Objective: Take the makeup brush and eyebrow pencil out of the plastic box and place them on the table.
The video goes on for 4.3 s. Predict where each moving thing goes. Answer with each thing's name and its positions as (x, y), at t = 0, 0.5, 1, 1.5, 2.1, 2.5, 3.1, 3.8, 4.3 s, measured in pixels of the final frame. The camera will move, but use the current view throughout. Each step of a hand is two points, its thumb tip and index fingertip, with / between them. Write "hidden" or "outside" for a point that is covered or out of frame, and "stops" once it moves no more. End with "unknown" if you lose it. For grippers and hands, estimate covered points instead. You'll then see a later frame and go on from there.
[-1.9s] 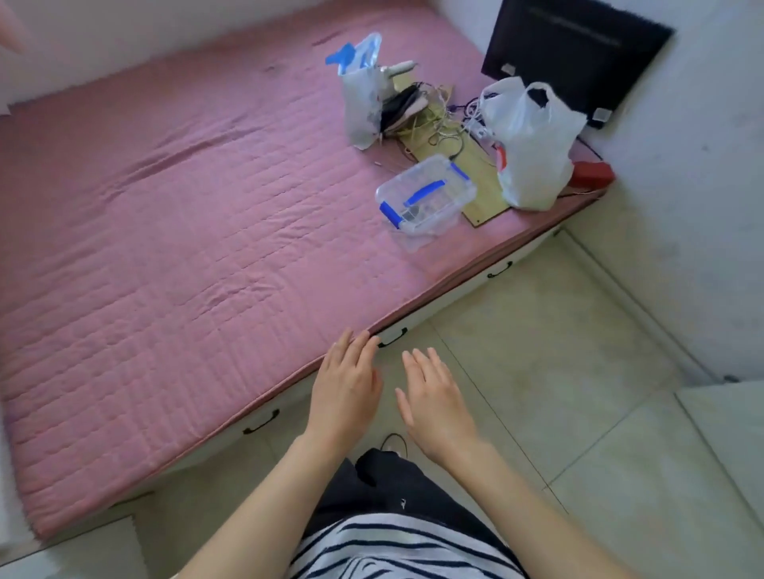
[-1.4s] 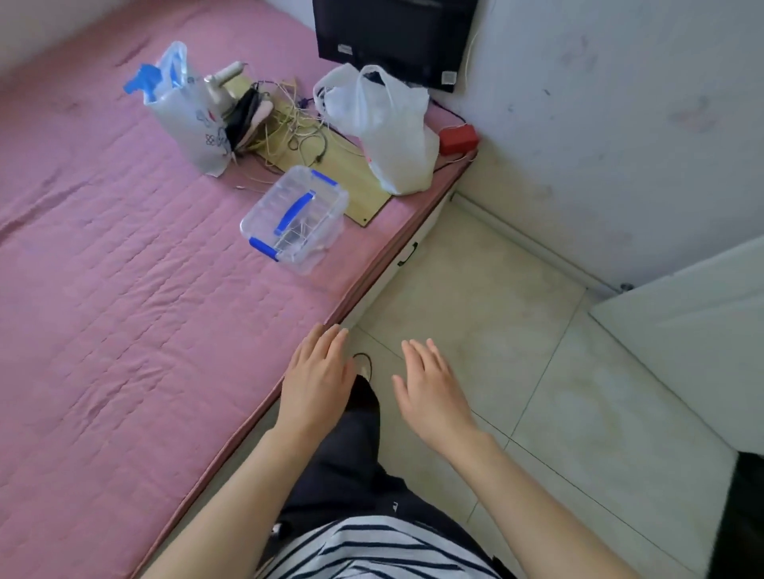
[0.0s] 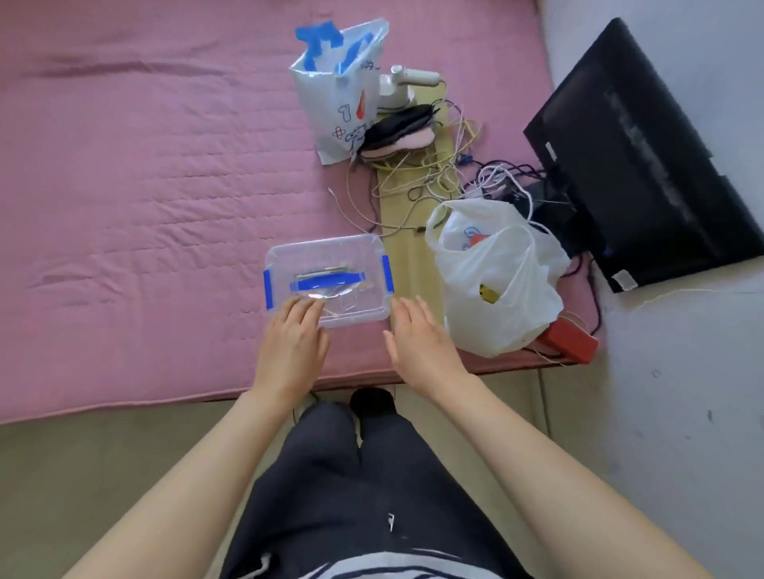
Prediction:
clear lid with blue handle: (327, 281) (326, 282) (330, 287) (328, 290) (329, 288) (329, 287) (329, 285) (326, 254) (319, 186)
left hand: (318, 333)/(319, 305) (269, 308)/(264, 293) (267, 282)/(267, 280) (265, 283)/(268, 289) (258, 287)/(272, 296) (253, 290)/(249, 283) (320, 295)/(317, 277) (316, 260)/(315, 247) (308, 191)/(308, 181)
right hand: (387, 329)/(396, 297) (367, 276)/(373, 258) (372, 268)/(389, 252) (378, 268)/(386, 255) (390, 264)/(389, 257) (401, 273)/(404, 266) (339, 293)/(339, 275) (338, 256)/(338, 246) (329, 187)/(331, 178)

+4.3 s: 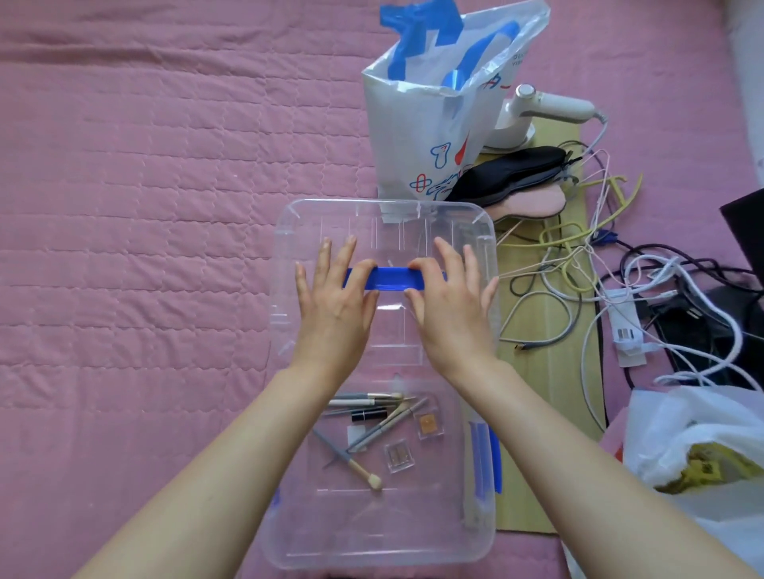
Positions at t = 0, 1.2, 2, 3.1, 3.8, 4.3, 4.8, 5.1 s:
clear lid with blue handle: (387, 281) (387, 306) stops
small clear case of pink-brown eyeshadow: (399, 456) (399, 456) (399, 456) hidden (364, 446) hidden hidden hidden
white makeup pencil with dark cap: (356, 402) (356, 402) (356, 402) (356, 402) (356, 402) (356, 402) (363, 416) (363, 407)
short black cosmetic tube: (369, 414) (369, 414) (369, 414) (369, 414) (369, 414) (369, 414) (372, 437) (373, 436)
left hand: (368, 290)/(369, 270) (362, 307)/(367, 276) (355, 483)/(360, 469) (383, 471)/(383, 466) (365, 449)/(369, 442) (360, 418)/(348, 409) (338, 419)/(341, 418) (343, 413)/(343, 407)
right hand: (408, 290)/(412, 270) (416, 316)/(416, 278) (418, 471)/(412, 426) (427, 420)/(419, 401) (402, 433)/(405, 422) (382, 427)/(379, 413) (388, 431)/(385, 421) (392, 437)/(385, 423)

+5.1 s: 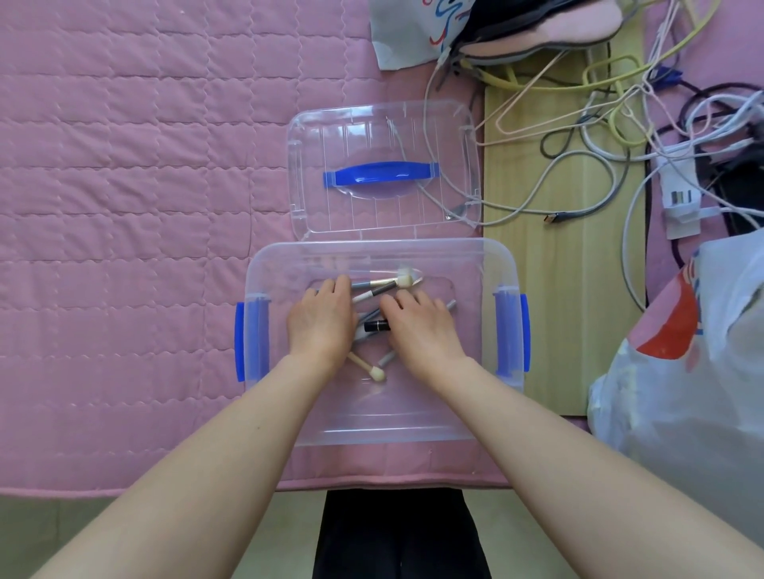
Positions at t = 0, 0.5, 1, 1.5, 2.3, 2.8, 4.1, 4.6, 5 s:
white makeup pencil with dark cap: (365, 295) (366, 311) (359, 312) (358, 302) (308, 350) outside hidden hidden hidden
short black cosmetic tube: (377, 326) (438, 332) (430, 320) (421, 307) (454, 344) outside hidden hidden hidden
left hand: (341, 302)/(341, 296) (358, 323)/(352, 337) (355, 328)/(352, 342) (348, 320)/(358, 335) (329, 367)/(357, 383) unknown
right hand: (400, 326)/(391, 311) (426, 339)/(440, 337) (429, 309)/(433, 315) (410, 315)/(420, 315) (441, 382)/(425, 352) unknown

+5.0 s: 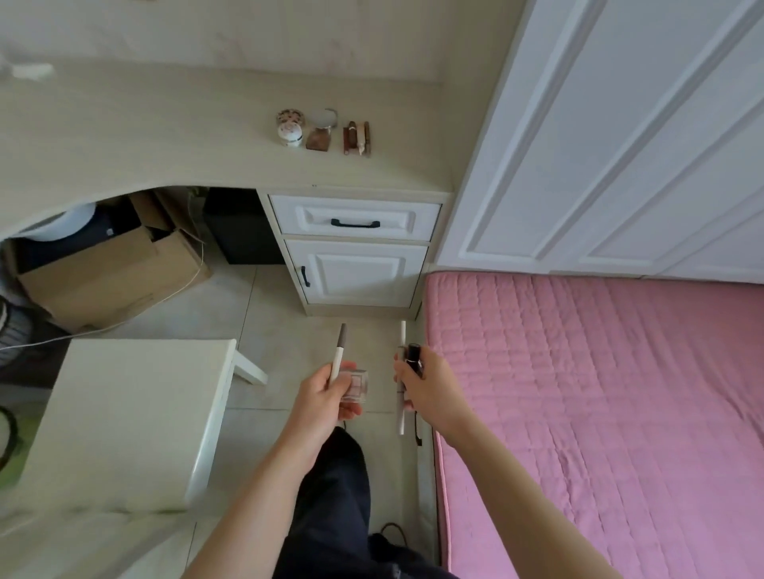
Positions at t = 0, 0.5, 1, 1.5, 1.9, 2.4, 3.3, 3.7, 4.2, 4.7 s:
small clear case of pink-brown eyeshadow: (353, 384) (322, 250) (359, 183) (387, 150) (394, 141) (395, 131) (391, 126) stops
white makeup pencil with dark cap: (338, 355) (316, 231) (353, 170) (378, 142) (386, 135) (389, 127) (384, 118) (376, 131) (373, 136) (371, 127)
slim gray eyebrow pencil: (402, 377) (357, 248) (382, 182) (404, 152) (406, 144) (404, 139) (400, 133) (381, 128) stops
short black cosmetic tube: (413, 357) (370, 239) (393, 175) (411, 146) (412, 140) (408, 137) (406, 131) (391, 129) (379, 136) (377, 140)
left hand: (345, 375)/(358, 371) (317, 241)/(325, 240) (353, 174)/(359, 177) (383, 142)/(383, 148) (389, 137)/(392, 139) (390, 127)/(393, 130) (379, 113)/(381, 122) (371, 130)/(368, 127) (370, 141)/(368, 135) (375, 140)/(380, 126)
right hand: (399, 361)/(397, 362) (359, 239)/(356, 242) (383, 173)/(384, 180) (405, 140)/(405, 149) (405, 135)/(406, 141) (402, 132)/(403, 139) (400, 125)/(401, 131) (384, 125)/(384, 129) (380, 133)/(382, 133) (388, 145)/(394, 139)

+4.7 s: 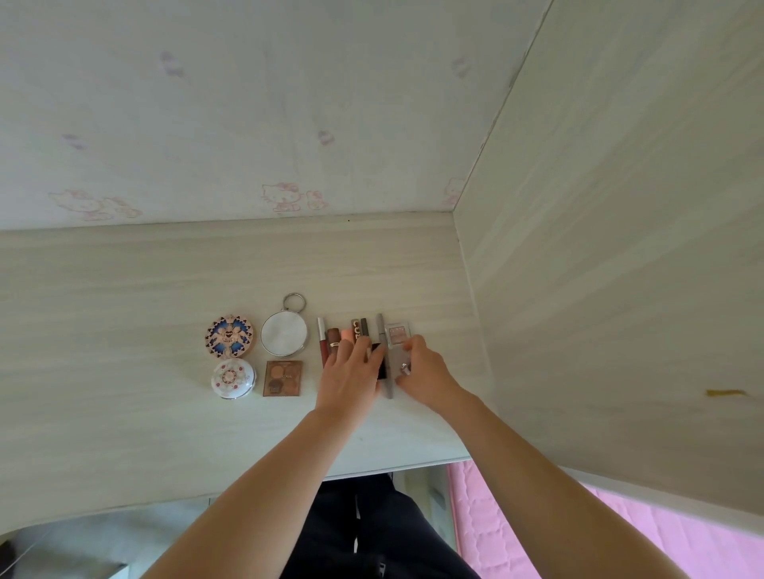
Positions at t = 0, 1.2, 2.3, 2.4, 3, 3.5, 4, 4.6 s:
left hand: (376, 373)/(381, 340) (382, 366)/(393, 331) (364, 413)/(385, 376) (366, 435)/(389, 398) outside outside outside outside
right hand: (398, 374)/(403, 352) (402, 359)/(412, 350) (401, 433)/(426, 406) (398, 459)/(432, 431) outside outside outside unknown

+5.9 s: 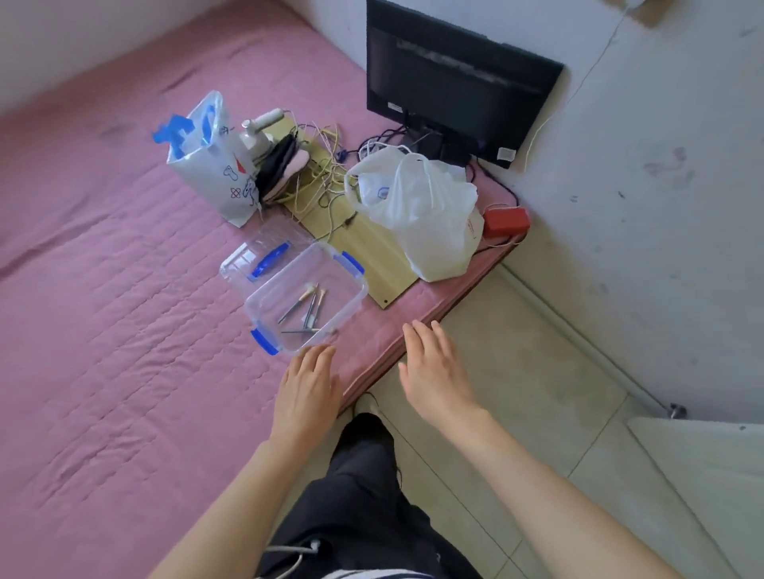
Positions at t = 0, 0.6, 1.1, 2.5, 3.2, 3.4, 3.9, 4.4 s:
left hand: (332, 376)/(330, 348) (284, 308)/(282, 294) (285, 306)/(283, 297) (292, 313)/(295, 306) (308, 326)/(311, 325) (304, 327)/(309, 325) (309, 321)/(307, 316) (304, 322)/(308, 319)
right hand: (402, 357)/(409, 319) (353, 278)/(343, 256) (329, 276)/(317, 265) (336, 301)/(325, 300) (309, 293)/(304, 295) (315, 290)/(309, 291) (319, 298)/(313, 297) (322, 296)/(317, 296)

